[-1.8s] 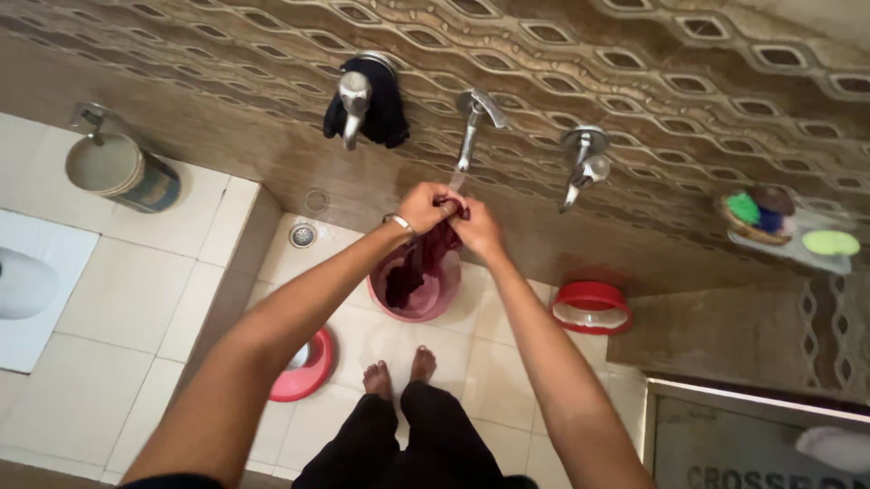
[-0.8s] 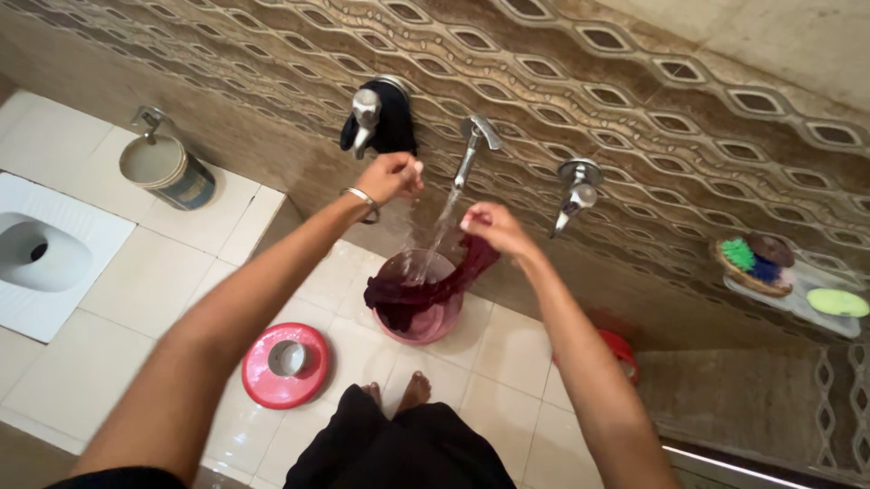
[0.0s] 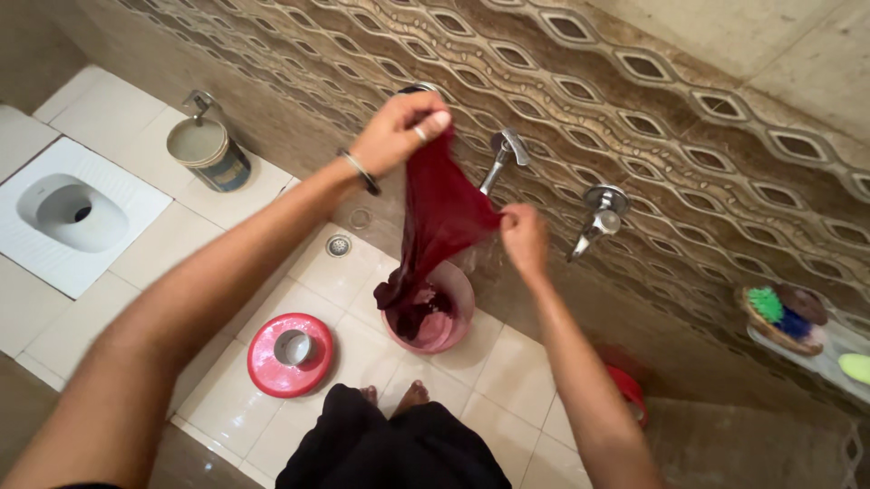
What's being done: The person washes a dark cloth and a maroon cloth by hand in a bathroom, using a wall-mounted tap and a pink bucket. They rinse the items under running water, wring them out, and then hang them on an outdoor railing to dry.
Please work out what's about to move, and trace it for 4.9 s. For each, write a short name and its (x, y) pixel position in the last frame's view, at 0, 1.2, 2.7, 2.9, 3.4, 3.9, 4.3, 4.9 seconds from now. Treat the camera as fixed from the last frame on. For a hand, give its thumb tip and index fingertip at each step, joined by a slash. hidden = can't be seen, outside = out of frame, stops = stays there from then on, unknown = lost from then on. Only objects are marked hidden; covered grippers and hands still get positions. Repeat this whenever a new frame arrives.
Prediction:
maroon cloth: (435, 217) (440, 262) (455, 232) (467, 226) (470, 220) (454, 259) (462, 273) (451, 253)
left hand: (444, 122)/(439, 131) (443, 219)/(440, 216) (460, 198)/(459, 175) (450, 215)/(443, 207) (444, 141)/(445, 141) (468, 217)/(480, 214) (476, 243)/(473, 232) (430, 200)/(443, 188)
right hand: (510, 216)/(506, 210) (513, 224)/(506, 225) (532, 173)/(535, 165) (560, 154)/(560, 149) (566, 219)/(579, 201) (520, 237)/(523, 209) (515, 247)/(507, 242) (545, 234)/(531, 224)

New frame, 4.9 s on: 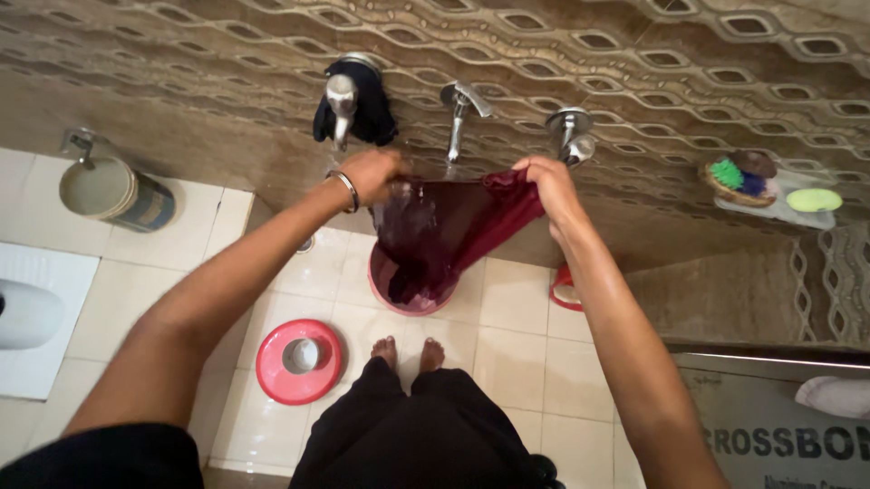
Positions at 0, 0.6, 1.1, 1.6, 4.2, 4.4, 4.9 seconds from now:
maroon cloth: (442, 228) (446, 177) (435, 163) (423, 173) (438, 99) (411, 132) (415, 248)
left hand: (401, 181)/(409, 164) (479, 127)/(475, 104) (445, 68)/(443, 36) outside outside (390, 7)/(399, 5) (435, 220)/(433, 169)
right hand: (528, 181)/(511, 176) (497, 110)/(496, 78) (465, 178)/(460, 176) (455, 193)/(469, 173) (388, 218)/(395, 205) (418, 204)/(424, 205) (432, 195)/(430, 190)

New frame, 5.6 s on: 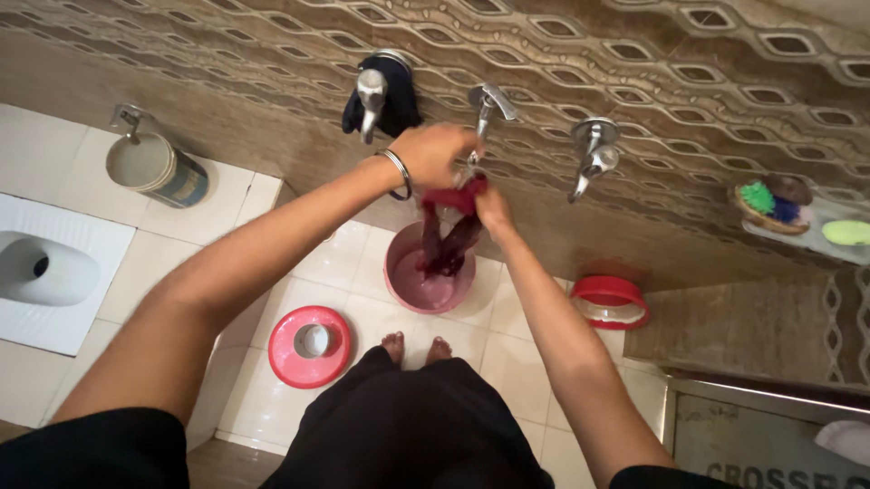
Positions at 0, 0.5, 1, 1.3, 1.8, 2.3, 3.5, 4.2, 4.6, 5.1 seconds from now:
maroon cloth: (451, 228) (437, 238) (460, 194) (486, 195) (463, 251) (437, 268) (424, 250) (434, 264) (437, 265) (435, 272)
left hand: (460, 171)/(479, 147) (511, 122)/(513, 111) (465, 211)/(455, 164) (451, 253)/(447, 223) (446, 257)/(447, 248) (430, 274)/(439, 255) (379, 244)/(392, 259) (425, 255)/(426, 247) (438, 247)/(435, 241) (436, 260)/(431, 255)
right hand: (471, 190)/(472, 182) (455, 188)/(464, 182) (471, 197)/(474, 178) (529, 172)/(545, 138) (495, 244)/(488, 245) (431, 252)/(427, 252) (421, 266)/(429, 245) (463, 250)/(445, 250) (464, 261)/(454, 267) (446, 298)/(448, 299)

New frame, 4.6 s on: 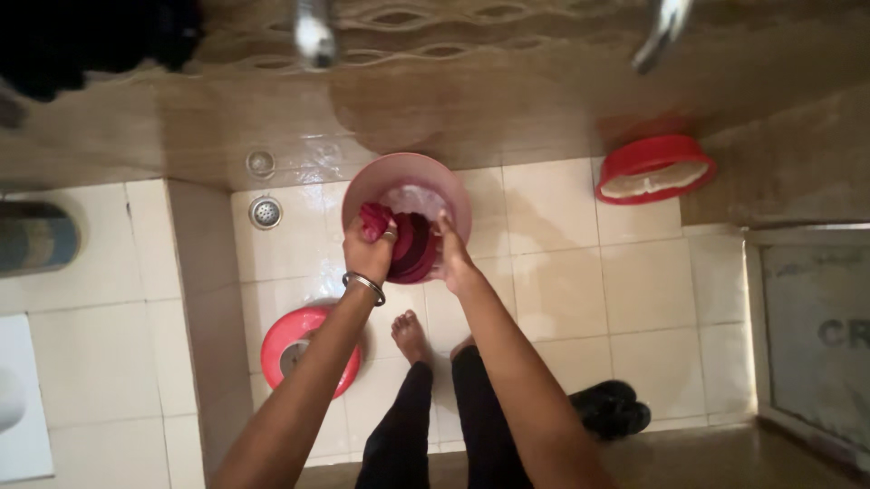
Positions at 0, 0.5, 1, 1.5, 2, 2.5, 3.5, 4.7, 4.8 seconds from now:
maroon cloth: (404, 244) (408, 248) (475, 257) (597, 279) (631, 290) (595, 289) (379, 273) (357, 237) (362, 231)
pink bucket: (406, 216) (397, 221) (491, 263) (681, 391) (854, 441) (727, 406) (433, 239) (392, 308) (392, 308)
left hand: (391, 225)/(383, 217) (403, 231)/(393, 226) (478, 239)/(468, 233) (610, 261)/(596, 250) (646, 274)/(634, 261) (608, 271)/(592, 259) (360, 242)/(364, 252) (368, 140)/(367, 156) (367, 129)/(365, 143)
right hand: (443, 220)/(432, 228) (443, 255)/(447, 253) (520, 291)/(522, 286) (613, 368)/(647, 369) (752, 389)/(797, 400) (657, 359)/(695, 367) (461, 289)/(473, 272) outside outside

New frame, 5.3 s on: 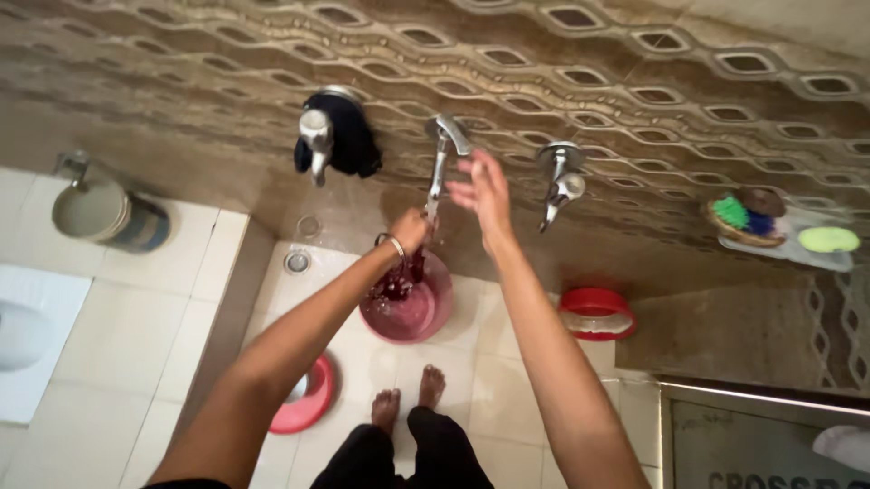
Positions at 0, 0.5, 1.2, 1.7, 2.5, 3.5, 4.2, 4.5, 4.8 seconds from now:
maroon cloth: (401, 276) (407, 268) (426, 285) (408, 260) (426, 256) (424, 253) (433, 281) (428, 260) (425, 276)
left hand: (431, 223)/(434, 227) (404, 229)/(398, 224) (434, 235)/(429, 228) (394, 213)/(387, 189) (404, 218)/(398, 213) (401, 188)/(397, 180) (441, 229)/(432, 228) (399, 197)/(405, 201) (439, 206)/(438, 195)
right hand: (472, 178)/(469, 162) (424, 243)/(425, 237) (442, 246)/(440, 226) (446, 222)/(445, 220) (444, 242)/(437, 236) (461, 243)/(458, 238) (451, 212)/(447, 210) (441, 221)/(440, 217) (445, 235)/(439, 210)

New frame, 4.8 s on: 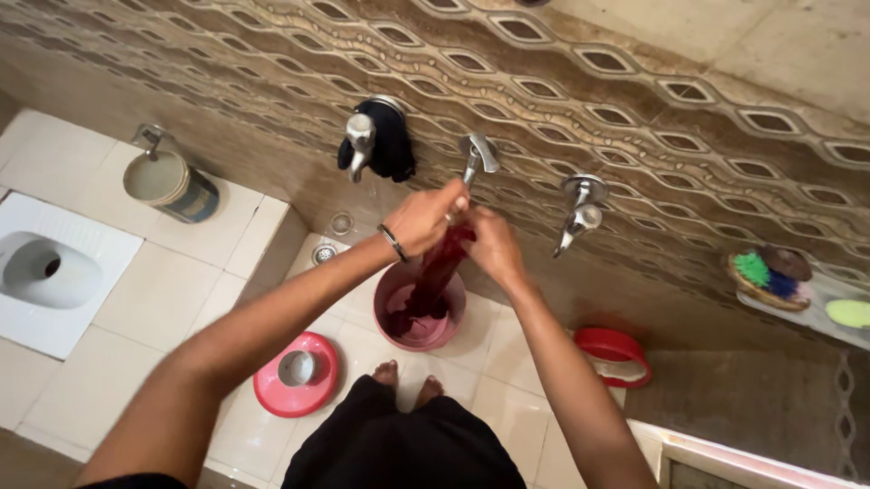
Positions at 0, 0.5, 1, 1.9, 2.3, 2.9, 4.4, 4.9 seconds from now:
maroon cloth: (435, 276) (443, 244) (425, 226) (434, 239) (408, 259) (437, 239) (422, 232) (409, 234)
left hand: (458, 212)/(459, 202) (448, 184)/(449, 172) (374, 115)/(376, 128) (415, 205)/(410, 177) (433, 192)/(428, 178) (459, 157)/(450, 163) (426, 143)/(422, 153) (425, 179)/(412, 156)
right hand: (461, 242)/(459, 218) (470, 237)/(480, 224) (522, 208)/(509, 191) (521, 177)/(511, 166) (471, 197)/(464, 188) (452, 233)/(466, 224) (451, 216)/(461, 189) (470, 202)/(475, 192)

